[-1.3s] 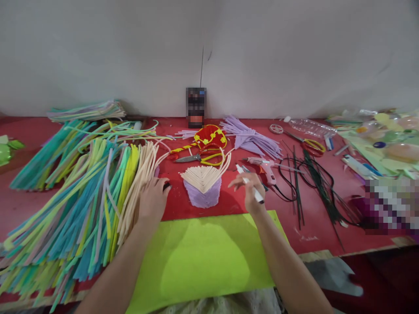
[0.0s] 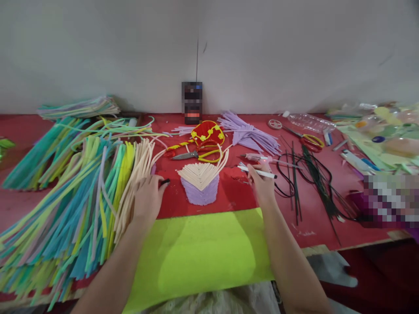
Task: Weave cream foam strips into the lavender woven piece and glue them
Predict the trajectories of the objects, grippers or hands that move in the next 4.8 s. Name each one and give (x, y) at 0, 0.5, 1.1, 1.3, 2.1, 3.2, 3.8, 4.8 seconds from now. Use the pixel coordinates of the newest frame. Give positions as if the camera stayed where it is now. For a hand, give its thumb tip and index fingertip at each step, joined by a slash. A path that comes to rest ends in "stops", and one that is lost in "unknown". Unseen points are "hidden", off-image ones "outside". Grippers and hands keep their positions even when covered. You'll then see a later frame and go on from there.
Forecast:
white marker pen: (257, 172) (228, 180) (228, 188) (230, 188) (252, 162) hidden (249, 153) (249, 153)
black marker cap: (165, 181) (194, 188) (203, 191) (204, 192) hidden hidden (236, 152) (236, 152)
long cream strip: hidden hidden hidden hidden hidden hidden (144, 173) (205, 150)
left hand: (166, 183)/(164, 181) (191, 192)/(194, 189) (200, 196)/(206, 194) (201, 197)/(208, 197) (200, 200)/(205, 196) (187, 197)/(193, 193) (180, 196)/(186, 196) (147, 180)/(144, 171)
right hand: (249, 166)/(251, 170) (221, 179)/(219, 185) (217, 188)/(216, 192) (219, 190)/(218, 194) (247, 167)/(243, 165) unknown

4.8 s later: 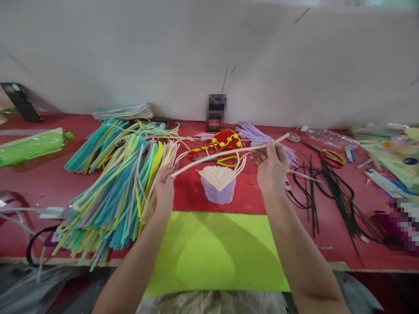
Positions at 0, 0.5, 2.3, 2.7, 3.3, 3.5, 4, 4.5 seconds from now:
long cream strip: (229, 153) (237, 175) (240, 180) (240, 182) (241, 179) (243, 178) (239, 173) (244, 177)
left hand: (174, 174)/(171, 167) (220, 176)/(220, 167) (226, 184)/(222, 184) unknown
right hand: (270, 140)/(267, 147) (267, 169)/(266, 174) (243, 179)/(238, 183) (242, 179)/(238, 186) (239, 181)/(235, 188) (240, 181)/(236, 187) (229, 186)/(229, 193) (227, 190)/(227, 197)

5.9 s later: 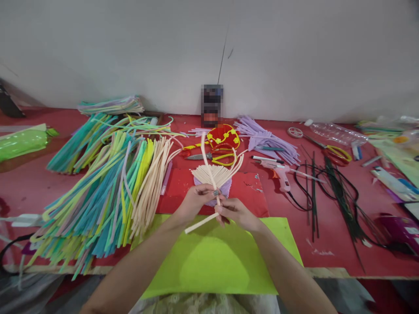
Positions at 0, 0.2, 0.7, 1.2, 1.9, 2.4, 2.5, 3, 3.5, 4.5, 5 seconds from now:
long cream strip: (217, 195) (211, 202) (220, 196) (230, 179) (229, 174) (231, 175) (231, 175) (230, 173) (230, 174) stops
left hand: (219, 192)/(217, 194) (209, 183)/(205, 181) (212, 183)/(215, 181) (217, 190)/(214, 191) (216, 203)/(219, 185) (215, 215)/(218, 194) (215, 214)/(218, 194) stops
right hand: (214, 209)/(220, 224) (210, 216)/(217, 230) (217, 203)/(217, 209) (227, 179)/(224, 184) (225, 172)/(226, 178) (226, 175)/(227, 181) (226, 175)/(227, 179) (226, 174)/(226, 175) (227, 175)/(227, 173) (229, 176)/(228, 172) (229, 179)/(226, 178)

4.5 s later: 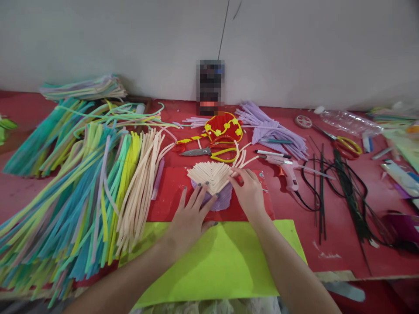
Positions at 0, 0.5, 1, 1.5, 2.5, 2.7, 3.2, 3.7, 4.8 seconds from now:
left hand: (216, 219)/(216, 196) (216, 217)/(215, 193) (216, 215)/(216, 195) (218, 216)/(216, 194) (222, 213)/(219, 191) (223, 214)/(218, 192) (222, 214)/(219, 192) (221, 213)/(219, 191) (199, 201)/(192, 179)
right hand: (231, 176)/(230, 171) (231, 179)/(227, 178) (230, 183)/(228, 184) (231, 182)/(227, 184) (235, 178)/(231, 180) (235, 178)/(231, 180) (235, 178)/(231, 179) (234, 179)/(231, 181) (213, 214)/(211, 192)

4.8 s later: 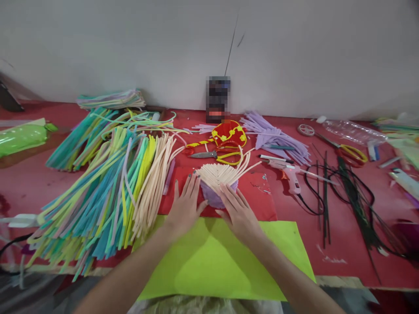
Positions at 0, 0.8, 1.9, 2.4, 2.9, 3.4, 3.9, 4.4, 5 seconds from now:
left hand: (205, 198)/(200, 178) (209, 195)/(211, 179) (194, 187)/(196, 177) (195, 189)/(197, 178) (215, 214)/(216, 193) (214, 216)/(218, 197) (216, 216)/(218, 194) (206, 201)/(208, 190) (198, 194)/(201, 188)
right hand: (218, 210)/(216, 189) (227, 207)/(219, 199) (237, 208)/(236, 197) (235, 211)/(232, 203) (226, 206)/(219, 189) (226, 204)/(221, 190) (229, 202)/(224, 193) (237, 197)/(233, 191) (233, 198)/(230, 198)

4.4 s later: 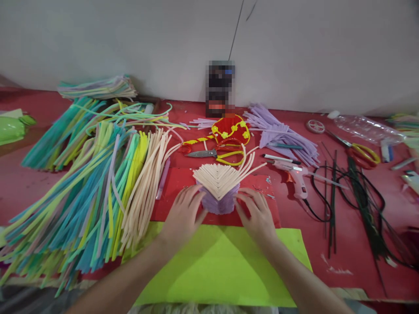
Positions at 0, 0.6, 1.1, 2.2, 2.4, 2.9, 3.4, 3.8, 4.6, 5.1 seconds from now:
long cream strip: (236, 181) (236, 181) (236, 182) (245, 175) (242, 176) (239, 178) (235, 188) (235, 185) (241, 182) (278, 177)
left hand: (204, 207)/(206, 195) (195, 199)/(198, 192) (207, 208)/(215, 196) (215, 194)/(215, 190) (215, 181)/(212, 181) (224, 194)/(217, 195) (214, 190)/(209, 191) (218, 194)/(215, 190) (221, 206)/(219, 214) (174, 169)/(177, 176)
right hand: (237, 203)/(233, 196) (233, 205)/(230, 204) (235, 201)/(227, 195) (265, 177)/(259, 172) (262, 174)/(258, 168) (229, 188)/(225, 192) (226, 191)/(222, 195) (228, 190)/(224, 195) (236, 184)/(236, 192) (274, 174)/(266, 182)

